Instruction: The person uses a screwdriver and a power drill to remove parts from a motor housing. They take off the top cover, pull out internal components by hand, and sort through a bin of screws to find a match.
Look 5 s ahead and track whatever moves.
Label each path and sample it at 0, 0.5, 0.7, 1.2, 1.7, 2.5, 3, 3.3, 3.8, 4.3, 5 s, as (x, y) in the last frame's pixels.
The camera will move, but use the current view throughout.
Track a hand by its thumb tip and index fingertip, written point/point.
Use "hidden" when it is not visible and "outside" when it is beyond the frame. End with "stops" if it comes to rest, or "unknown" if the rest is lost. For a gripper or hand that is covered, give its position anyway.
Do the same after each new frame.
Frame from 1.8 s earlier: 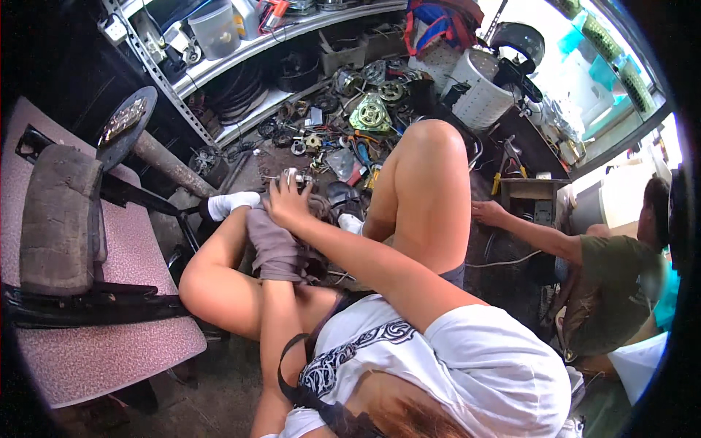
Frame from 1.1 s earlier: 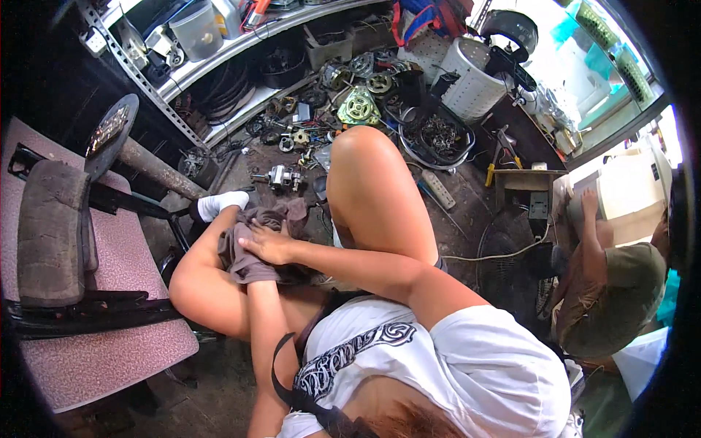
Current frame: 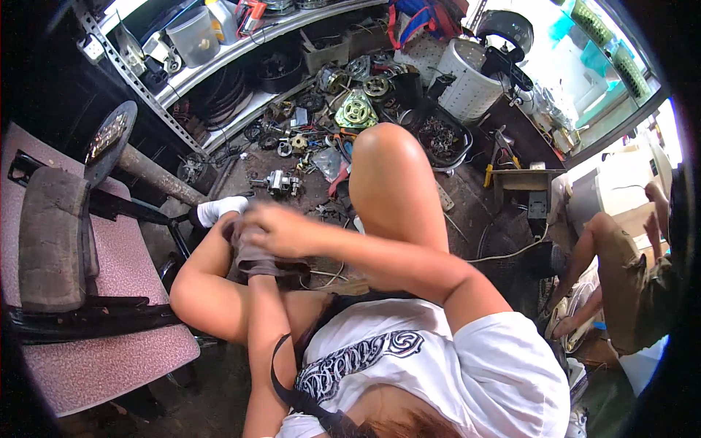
gray-purple rag: (261, 246) (290, 229) (285, 235) (320, 223) stops
round black cup: (406, 88) (406, 88) (406, 88) (414, 86) (340, 121) (315, 160) (311, 166) stops
black tubular frame with bracket: (438, 115) (438, 115) (438, 115) (438, 115) (438, 115) (389, 60) stops
left hand: (253, 215)/(255, 199) (304, 220)/(297, 211) (318, 245)/(308, 237) (326, 238)/(318, 226) (349, 150)/(341, 136) (325, 193)/(323, 166) (323, 198)/(320, 169) (324, 198)/(322, 171) (320, 201)/(316, 177) stops
right hand: (256, 231)/(251, 222) (463, 88)/(468, 89) (436, 102)/(452, 103) (404, 94)/(420, 80) (364, 144)/(372, 121) (374, 69)/(391, 57) (395, 90)/(405, 78) (480, 122)/(477, 122) (455, 136)/(455, 134) (445, 134)/(452, 131) (452, 130)/(454, 136)

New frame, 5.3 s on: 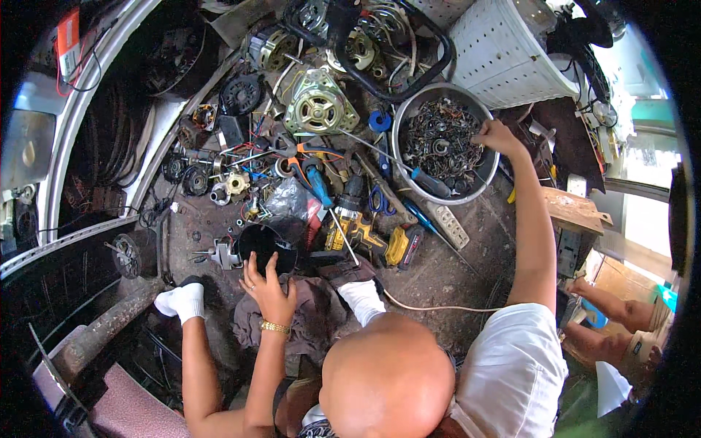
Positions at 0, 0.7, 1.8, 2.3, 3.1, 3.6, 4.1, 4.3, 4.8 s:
round black cup: (265, 247) (265, 249) (276, 301) (282, 291) (275, 293) stops
left hand: (290, 280)/(275, 254) (290, 281)/(275, 256) (289, 327)/(294, 316) (295, 329)/(286, 304) (294, 325)/(282, 300) (293, 325)/(278, 301) unknown
right hand: (472, 138)/(479, 133) (461, 174)/(471, 157) (503, 118)/(500, 118) (463, 169)/(483, 151) (452, 142)/(450, 127) (433, 162)/(430, 136) (459, 175)/(463, 158) (459, 176)/(461, 154) (460, 174)/(448, 148)

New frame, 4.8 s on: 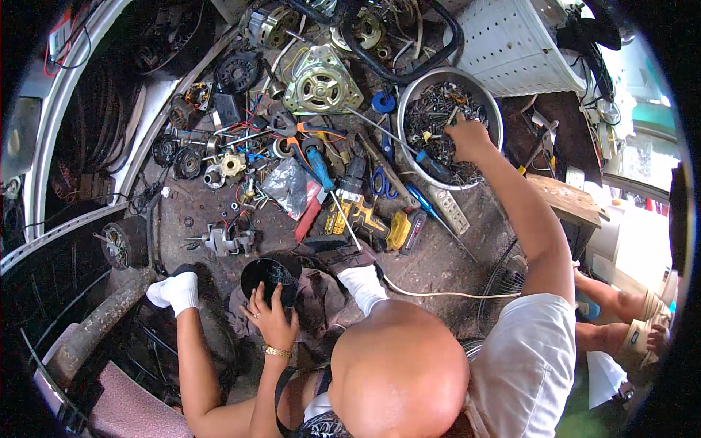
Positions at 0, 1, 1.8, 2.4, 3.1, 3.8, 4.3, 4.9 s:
left hand: (292, 312)/(279, 286) (290, 312)/(276, 287) (290, 312)/(277, 286) (286, 289)/(264, 267) (283, 279)/(256, 254) (264, 258)/(235, 249) (266, 273)/(233, 263) (262, 280)/(228, 272)
right hand: (462, 160)/(451, 133) (469, 151)/(466, 141) (462, 155)/(459, 145) (468, 275)/(475, 259) (482, 257)/(502, 236) (525, 274)/(552, 267) (556, 276)/(582, 268) unknown

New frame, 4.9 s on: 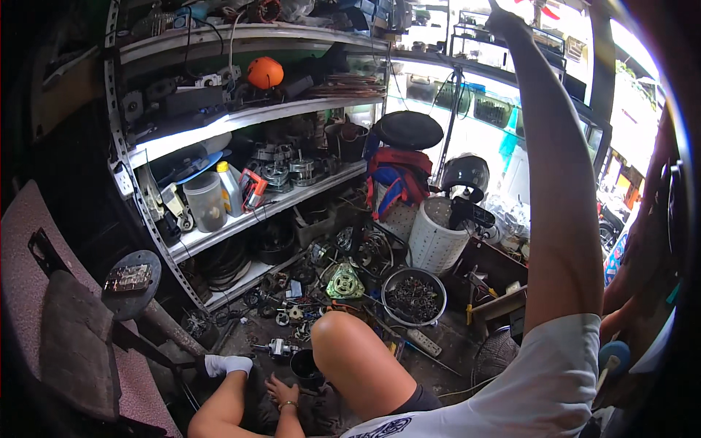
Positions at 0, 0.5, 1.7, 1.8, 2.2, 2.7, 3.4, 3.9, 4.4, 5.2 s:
left hand: (296, 386)/(272, 375) (261, 362)/(254, 351) (230, 360)/(222, 352) (234, 360)/(226, 353) (215, 368)/(206, 364) (172, 387)/(164, 377) (178, 393)/(168, 384) (180, 392)/(170, 383) stops
right hand: (487, 32)/(492, 17) (470, 150)/(468, 146) (460, 417)/(462, 417) (458, 413)/(459, 413) (445, 424)/(446, 424) (437, 428)/(436, 429) (415, 284)/(415, 285) (406, 296)/(407, 292) (412, 293)/(410, 292) (407, 302)/(397, 289)

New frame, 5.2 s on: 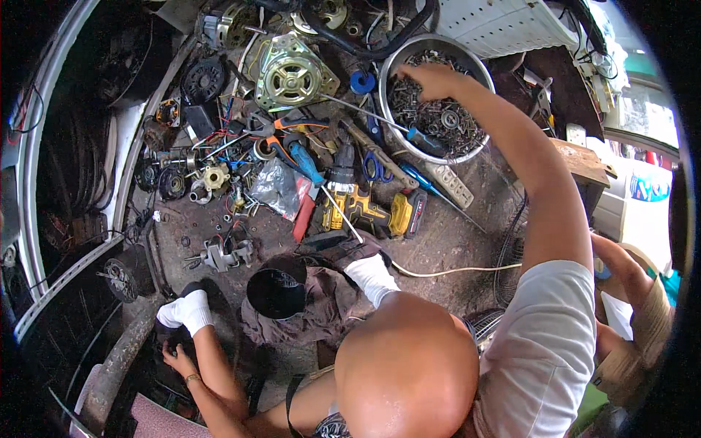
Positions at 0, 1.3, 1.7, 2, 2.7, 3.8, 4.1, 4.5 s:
small metal screw: hidden (466, 147) (466, 127) (447, 128) (394, 184) (464, 119) hidden hidden
right hand: (422, 103)/(401, 72) (465, 149)/(466, 139) (471, 119)/(473, 115) (455, 128)/(453, 115) (391, 192)/(394, 178) (463, 120)/(469, 115) (416, 114)/(406, 80) (418, 124)/(407, 92)

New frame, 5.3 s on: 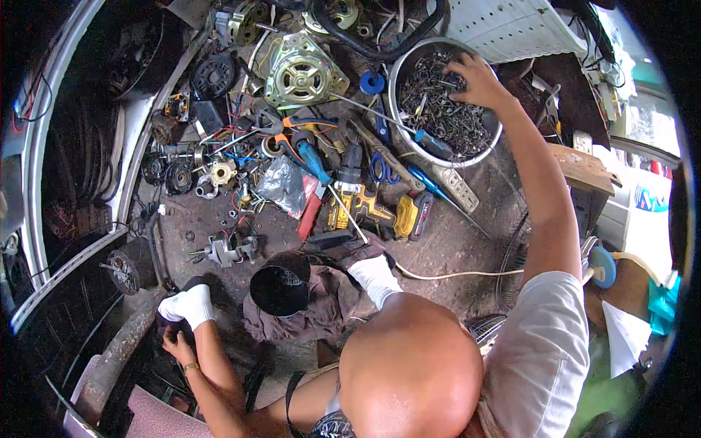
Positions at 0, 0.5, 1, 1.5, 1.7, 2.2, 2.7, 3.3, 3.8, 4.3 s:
small metal screw: hidden hidden hidden hidden hidden hidden hidden hidden (422, 99) (367, 115)
right hand: (455, 91)/(450, 71) (435, 124)/(416, 106) (438, 116)/(414, 107) (458, 115)/(449, 109) (435, 111)/(417, 100) (460, 128)/(443, 118) (455, 124)/(446, 113) (411, 114)/(405, 109) (425, 98)/(426, 93) (387, 116)/(370, 106)

